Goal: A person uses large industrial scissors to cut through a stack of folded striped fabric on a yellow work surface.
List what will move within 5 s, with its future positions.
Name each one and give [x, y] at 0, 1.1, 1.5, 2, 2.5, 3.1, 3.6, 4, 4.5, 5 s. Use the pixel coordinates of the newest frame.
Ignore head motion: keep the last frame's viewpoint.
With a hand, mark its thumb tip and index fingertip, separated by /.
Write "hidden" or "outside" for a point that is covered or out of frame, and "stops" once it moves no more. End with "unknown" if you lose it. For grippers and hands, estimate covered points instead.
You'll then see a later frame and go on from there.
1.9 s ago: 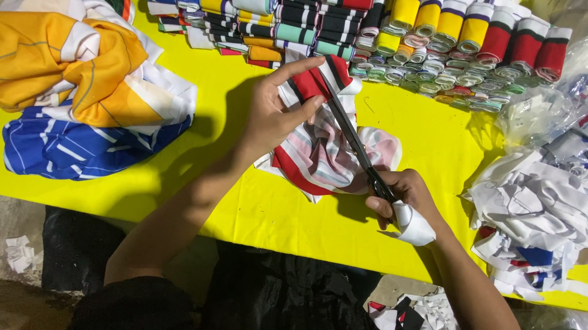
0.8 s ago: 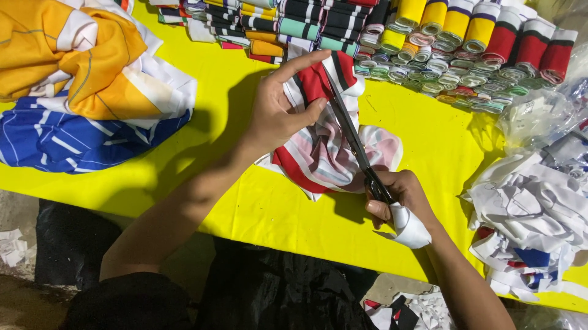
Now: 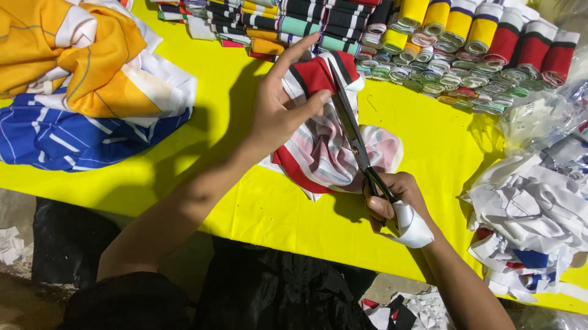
left hand: [329, 95]/[315, 39] [331, 93]/[315, 52] [329, 91]/[315, 54] stops
right hand: [370, 201]/[366, 208] [367, 203]/[361, 206] [362, 201]/[360, 204] [361, 198]/[359, 203] [364, 200]/[360, 204] [359, 197]/[352, 198] [359, 197]/[349, 196] [355, 198]/[358, 206] [359, 203]/[355, 203] [355, 199]/[353, 204]

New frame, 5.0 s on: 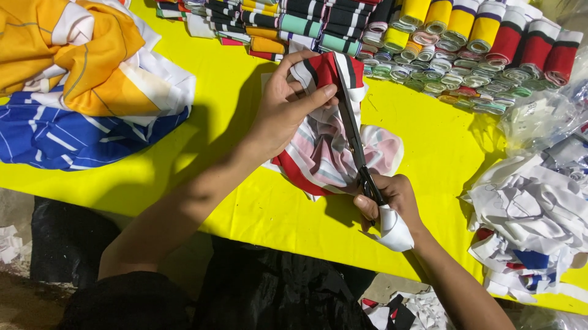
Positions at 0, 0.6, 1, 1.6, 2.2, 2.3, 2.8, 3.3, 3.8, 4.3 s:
large black scissors: [357, 150] [358, 150] [358, 150] [358, 151] [355, 151] [354, 151] [347, 136] [351, 138] stops
red, white and black striped fabric: [325, 132] [327, 131] [326, 132] [327, 132] [325, 130] [325, 130] [325, 120] stops
left hand: [330, 92]/[316, 57] [334, 96]/[318, 57] [335, 97]/[318, 57] [335, 98]/[320, 58] [327, 88]/[317, 49] [330, 89]/[322, 49] [331, 79]/[321, 32] [336, 90]/[327, 33] stops
right hand: [355, 199]/[353, 204] [360, 204]/[356, 207] [355, 200]/[355, 205] [355, 198]/[356, 205] [359, 207]/[358, 210] [360, 208]/[357, 211] [353, 191]/[343, 194] [364, 196]/[349, 197] stops

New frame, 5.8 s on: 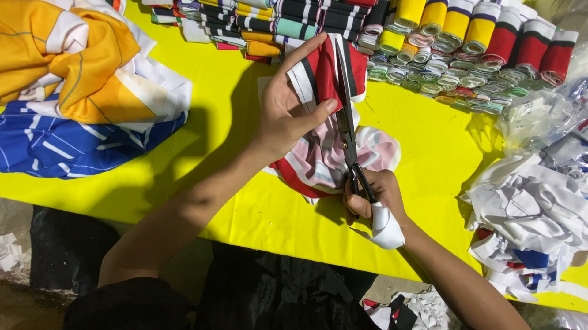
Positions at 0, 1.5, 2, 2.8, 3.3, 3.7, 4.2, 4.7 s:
left hand: [335, 102]/[321, 39] [338, 109]/[323, 39] [316, 75]/[311, 45] [329, 98]/[319, 38] [329, 99]/[321, 38] [329, 101]/[321, 38] [319, 87]/[320, 40] [324, 96]/[321, 43]

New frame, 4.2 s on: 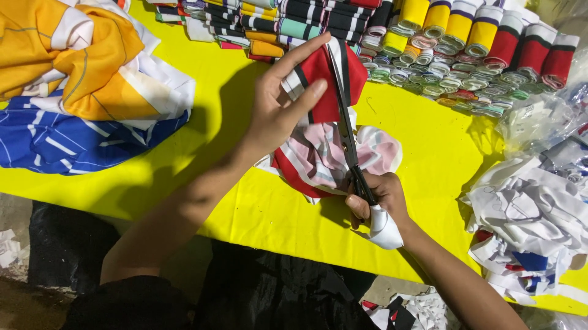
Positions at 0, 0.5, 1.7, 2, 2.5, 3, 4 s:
left hand: [323, 86]/[325, 39] [327, 95]/[326, 42] [331, 102]/[325, 37] [332, 106]/[326, 37] [320, 81]/[311, 38] [326, 99]/[321, 40] [328, 105]/[323, 41]

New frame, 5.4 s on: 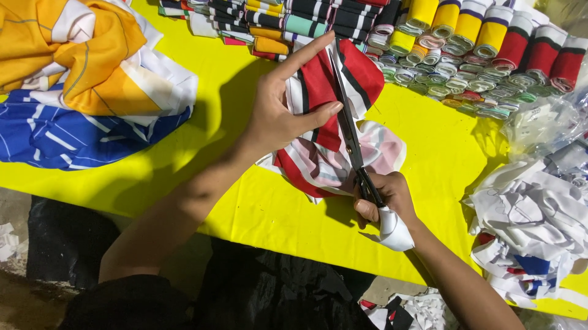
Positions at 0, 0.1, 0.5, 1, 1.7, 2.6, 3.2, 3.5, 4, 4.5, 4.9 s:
left hand: [340, 105]/[331, 37] [341, 104]/[331, 37] [341, 107]/[330, 35] [320, 72]/[318, 31] [333, 98]/[328, 37] [337, 104]/[328, 37] [328, 95]/[329, 41] [331, 87]/[323, 34] [336, 100]/[327, 40] stops

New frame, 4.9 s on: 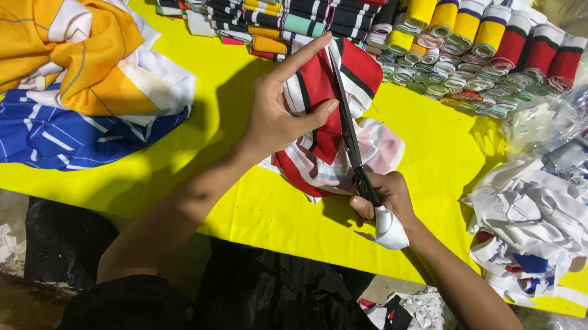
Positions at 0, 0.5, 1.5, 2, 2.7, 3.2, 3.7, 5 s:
left hand: [334, 101]/[327, 39] [333, 99]/[328, 37] [332, 99]/[329, 38] [332, 101]/[330, 36] [321, 85]/[322, 33] [326, 89]/[314, 29] [330, 97]/[329, 41] [332, 102]/[329, 38]
right hand: [349, 199]/[355, 202] [348, 198]/[350, 197] [356, 203]/[359, 208] [352, 199]/[357, 203] [352, 198]/[356, 202] [361, 207]/[361, 209] [360, 206]/[360, 210] [357, 203]/[356, 207]

